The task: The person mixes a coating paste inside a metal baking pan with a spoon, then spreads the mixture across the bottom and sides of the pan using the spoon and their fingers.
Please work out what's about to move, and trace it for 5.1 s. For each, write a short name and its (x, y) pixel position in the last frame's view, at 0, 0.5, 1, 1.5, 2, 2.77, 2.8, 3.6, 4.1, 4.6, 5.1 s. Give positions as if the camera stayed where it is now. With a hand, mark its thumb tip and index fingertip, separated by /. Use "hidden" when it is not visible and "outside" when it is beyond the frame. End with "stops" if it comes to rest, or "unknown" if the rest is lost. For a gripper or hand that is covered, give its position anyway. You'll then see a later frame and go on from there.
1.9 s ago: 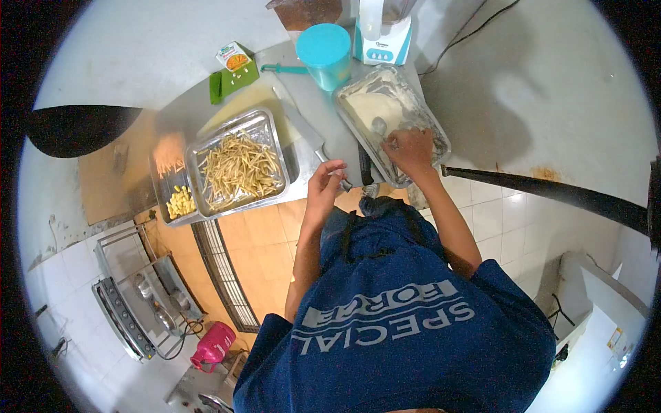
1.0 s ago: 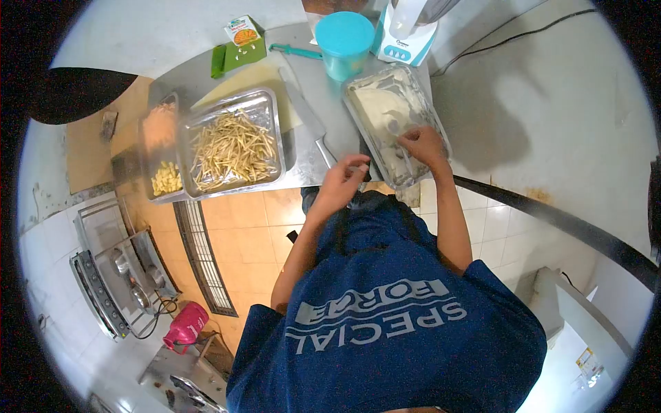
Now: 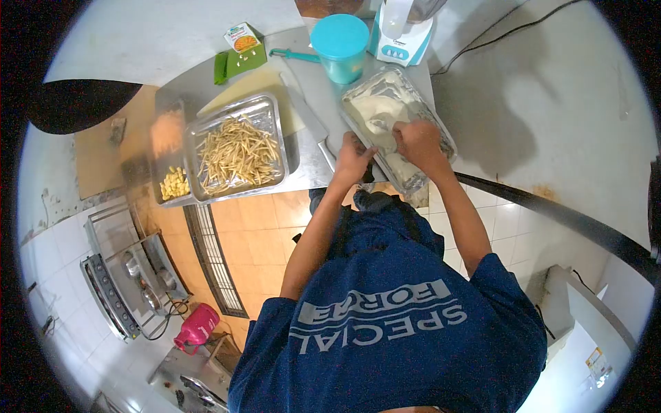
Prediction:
metal pan of batter: (397, 129) (390, 142) (390, 143) (386, 141) (389, 140) (390, 137) stops
metal spoon: (387, 128) (381, 137) (388, 137) (394, 118) (383, 128) (374, 136) (375, 134) (377, 136) (377, 146) (374, 133) (387, 129)
left hand: (373, 146)/(362, 136) (372, 171)/(364, 161) stops
right hand: (398, 131)/(402, 131) (393, 149)/(393, 147) (401, 141)/(404, 140) (404, 131)/(404, 129) (398, 133)/(401, 132) (381, 143)/(382, 141) (382, 142)/(383, 139) (387, 140)/(391, 142) (381, 146)/(385, 146) (385, 141)/(388, 141) (400, 131)/(404, 133)

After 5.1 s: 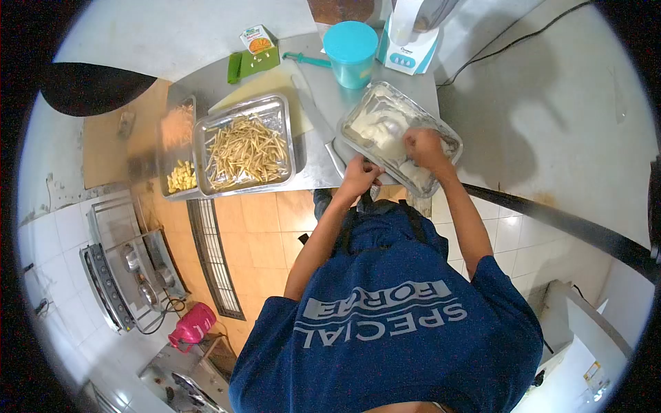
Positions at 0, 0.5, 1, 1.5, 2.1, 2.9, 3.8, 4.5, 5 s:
metal spoon: (396, 133) (393, 135) (400, 120) (419, 139) (407, 159) (400, 115) (415, 106) (372, 145) (386, 133)
left hand: (381, 170)/(374, 162) (383, 167)/(375, 159) (345, 153)/(336, 140) (343, 140)/(341, 123) stops
right hand: (409, 136)/(412, 138) (401, 138)/(402, 136) (399, 118)/(402, 117) (422, 139)/(425, 140) (413, 158)/(418, 161) (400, 126)/(406, 126) (418, 124)/(421, 118) (370, 145)/(376, 147) (389, 140)/(392, 141)

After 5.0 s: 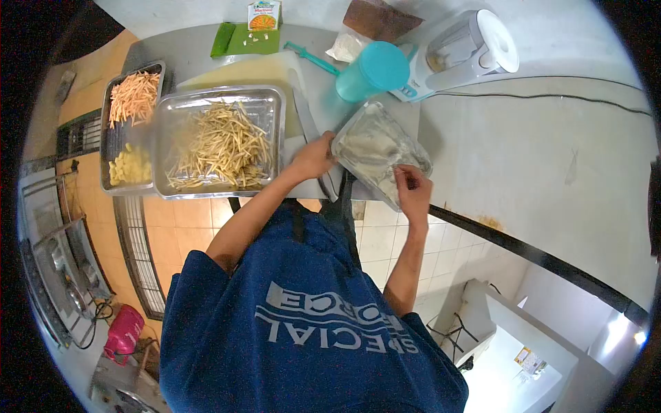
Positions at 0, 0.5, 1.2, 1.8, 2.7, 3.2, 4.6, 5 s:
metal spoon: (393, 162) (485, 187) (389, 158) (377, 164) (391, 166) (363, 165) (435, 161) (448, 163)
right hand: (396, 170)/(396, 170) (477, 200)/(480, 197) (391, 158)/(393, 159) (383, 167)/(381, 167) (388, 173)/(392, 170) (363, 170)/(365, 169) (435, 173)/(436, 167) (448, 175)/(451, 171)

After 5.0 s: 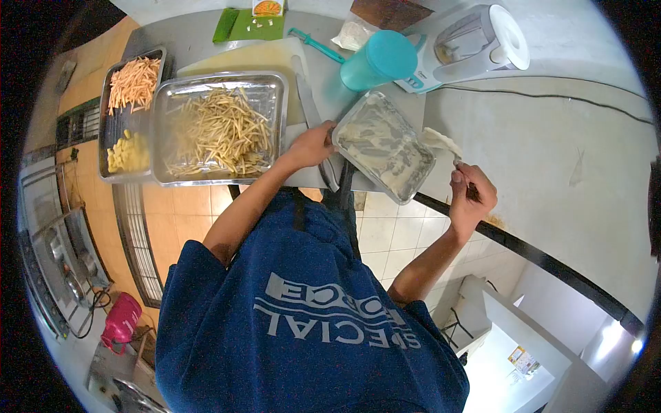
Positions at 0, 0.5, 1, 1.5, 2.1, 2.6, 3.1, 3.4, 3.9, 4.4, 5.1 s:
metal pan of batter: (383, 148) (382, 147) (384, 147) (383, 147) (384, 142) (398, 151) stops
metal spoon: (454, 157) (504, 172) (570, 177) (529, 159) (383, 151) (384, 157) stops
left hand: (336, 149)/(334, 126) (336, 148)/(334, 127) (334, 149)/(333, 127) (335, 148)/(333, 126) (337, 155)/(335, 124) (343, 168)/(374, 134) (356, 168)/(378, 129) (355, 167)/(379, 126) (358, 163)/(382, 124) (359, 160)/(379, 121) (363, 140)/(373, 111)
right hand: (454, 169)/(457, 165) (494, 182)/(495, 181) (551, 197)/(555, 189) (518, 177)/(520, 174) (389, 166)/(391, 162) (390, 173)/(390, 169) (391, 178)/(390, 172) (392, 180)/(392, 172) (390, 179)/(390, 173) (391, 178)/(392, 172) (393, 175)/(393, 169)

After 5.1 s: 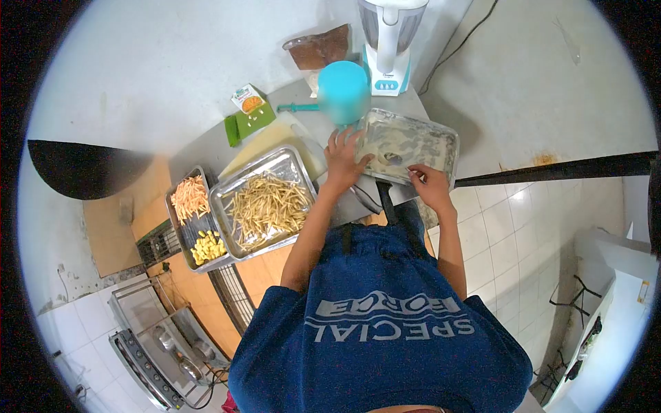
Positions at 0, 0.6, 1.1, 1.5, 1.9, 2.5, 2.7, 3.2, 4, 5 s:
metal pan of batter: (408, 148) (408, 148) (408, 148) (408, 148) (408, 148) (408, 148) (408, 148) (404, 149) (403, 147) (390, 151)
metal spoon: (400, 162) (388, 166) (387, 162) (392, 160) (392, 161) (390, 165) (390, 148) (390, 134) (387, 138) (366, 155)
left hand: (372, 159)/(362, 132) (391, 153)/(350, 123) (388, 159)/(342, 126) (379, 159)/(343, 127) (363, 154)/(361, 149) (355, 154)/(350, 148) (353, 156)/(344, 142) (352, 160)/(349, 146) (351, 164)/(348, 147) (349, 181)/(342, 166)
right hand: (412, 173)/(412, 167) (393, 181)/(396, 174) (396, 180)/(397, 175) (400, 177)/(401, 171) (401, 176)/(403, 168) (399, 179)/(402, 170) (399, 156)/(401, 149) (392, 138)/(394, 130) (389, 137)/(389, 132) (371, 160)/(368, 151)

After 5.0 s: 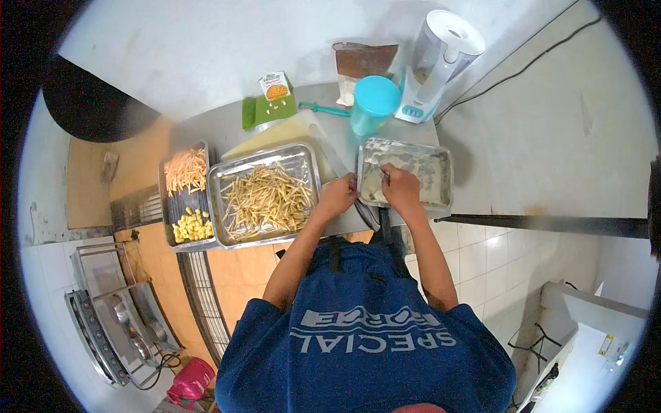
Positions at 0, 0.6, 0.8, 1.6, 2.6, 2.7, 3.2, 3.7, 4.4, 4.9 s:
metal spoon: (382, 172) (378, 163) (376, 171) (381, 186) (376, 195) (383, 194) (379, 194) (386, 191) (396, 171) (405, 170)
right hand: (386, 178)/(385, 170) (385, 165)/(385, 164) (383, 175)/(383, 173) (391, 191)/(388, 186) (391, 201)/(386, 195) (399, 197)/(394, 193) (394, 196)/(390, 192) (398, 193)/(395, 191) (405, 174)/(401, 171) (416, 176)/(412, 173)

